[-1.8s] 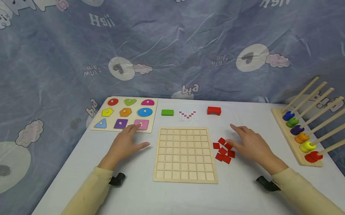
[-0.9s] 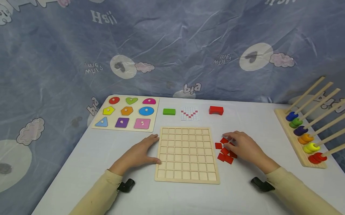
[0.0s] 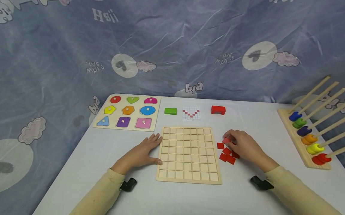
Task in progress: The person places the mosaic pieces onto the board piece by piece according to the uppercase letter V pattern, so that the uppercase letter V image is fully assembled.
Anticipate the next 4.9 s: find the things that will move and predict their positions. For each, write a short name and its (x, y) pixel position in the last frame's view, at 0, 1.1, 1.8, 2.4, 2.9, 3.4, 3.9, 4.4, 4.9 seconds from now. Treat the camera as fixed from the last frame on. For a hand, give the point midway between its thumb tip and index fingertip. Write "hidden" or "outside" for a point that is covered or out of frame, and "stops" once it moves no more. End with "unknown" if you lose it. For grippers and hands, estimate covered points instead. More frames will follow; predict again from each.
red square mosaic tile: (226, 141) (224, 141) (215, 146) (206, 153) (199, 158) (191, 164) (188, 166) stops
right hand: (230, 142) (228, 140) (220, 145) (211, 152) (202, 157) (194, 163) (190, 165) stops

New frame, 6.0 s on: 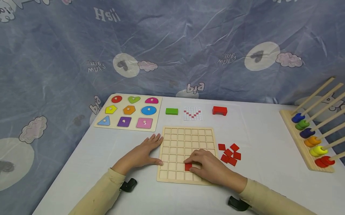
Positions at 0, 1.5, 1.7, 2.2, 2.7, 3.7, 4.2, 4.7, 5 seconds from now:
red square mosaic tile: (225, 158) (225, 158) (225, 158) (225, 158) (225, 158) (224, 157) (221, 154) (212, 154) (207, 154)
right hand: (190, 167) (219, 160) (223, 160) (226, 159) (227, 158) (227, 157) (224, 154) (215, 154) (210, 154)

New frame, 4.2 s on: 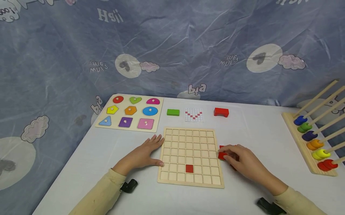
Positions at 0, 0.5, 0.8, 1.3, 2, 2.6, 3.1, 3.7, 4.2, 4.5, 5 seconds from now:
red square mosaic tile: (222, 156) (213, 156) (208, 156) (200, 157) (189, 158) (184, 160) stops
right hand: (226, 155) (217, 155) (212, 156) (203, 157) (192, 158) (187, 160) (184, 161) (184, 161) (184, 160) (185, 160) (190, 159)

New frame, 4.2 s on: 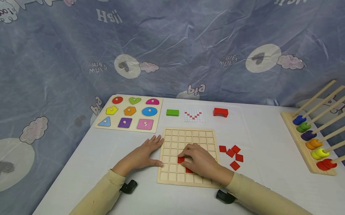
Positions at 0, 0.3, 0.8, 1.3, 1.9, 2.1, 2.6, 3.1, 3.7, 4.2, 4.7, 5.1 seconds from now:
red square mosaic tile: (235, 165) (235, 165) (235, 165) (235, 165) (235, 165) (235, 165) (235, 165) (229, 163) (230, 163) (228, 162) (223, 157) (216, 156)
right hand: (183, 161) (185, 160) (190, 159) (199, 160) (218, 161) (225, 162) (236, 166) (231, 165) (231, 166) (229, 164) (227, 157) (220, 157)

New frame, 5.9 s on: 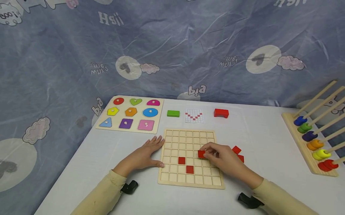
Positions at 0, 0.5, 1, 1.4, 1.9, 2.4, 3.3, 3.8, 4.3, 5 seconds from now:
red square mosaic tile: (202, 154) (193, 150) (183, 150) (178, 152) (175, 152) stops
right hand: (206, 154) (197, 150) (187, 150) (182, 151) (178, 152) (178, 152) (180, 152) (187, 154) (200, 154) (222, 150)

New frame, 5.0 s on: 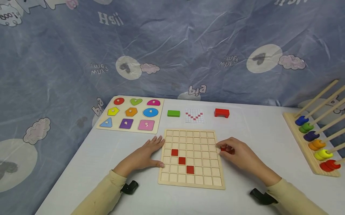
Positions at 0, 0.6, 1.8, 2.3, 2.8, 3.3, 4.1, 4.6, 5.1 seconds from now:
red square mosaic tile: (224, 149) (224, 149) (223, 147) (215, 146) (205, 146) (196, 145) (180, 145) (173, 145) (169, 145)
right hand: (223, 150) (227, 150) (228, 146) (220, 145) (208, 145) (200, 144) (183, 144) (176, 144) (172, 143)

